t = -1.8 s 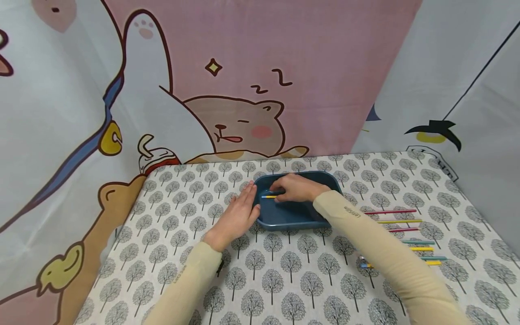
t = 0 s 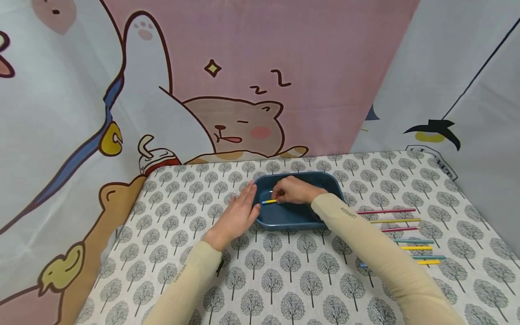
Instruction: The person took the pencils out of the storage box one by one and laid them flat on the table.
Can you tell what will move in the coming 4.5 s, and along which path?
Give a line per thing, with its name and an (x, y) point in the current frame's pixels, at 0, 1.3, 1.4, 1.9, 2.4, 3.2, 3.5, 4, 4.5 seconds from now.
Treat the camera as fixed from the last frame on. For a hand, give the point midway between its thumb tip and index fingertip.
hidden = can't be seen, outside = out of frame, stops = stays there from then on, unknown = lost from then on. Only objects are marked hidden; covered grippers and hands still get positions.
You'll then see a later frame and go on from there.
yellow pencil with blue eraser: (275, 200) (275, 183) (277, 183) (283, 180) (293, 185) (317, 190) (325, 191) (340, 194) (354, 195)
right hand: (281, 202) (281, 186) (282, 184) (288, 181) (300, 188) (324, 192) (332, 194) (348, 196) (361, 197)

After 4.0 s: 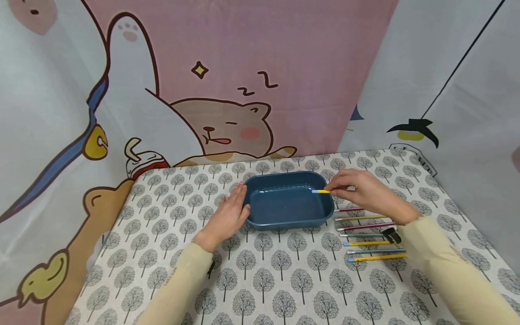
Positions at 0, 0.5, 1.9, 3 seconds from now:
yellow pencil with blue eraser: (327, 191) (341, 193) (349, 198) (347, 204)
right hand: (335, 193) (347, 195) (356, 198) (352, 204)

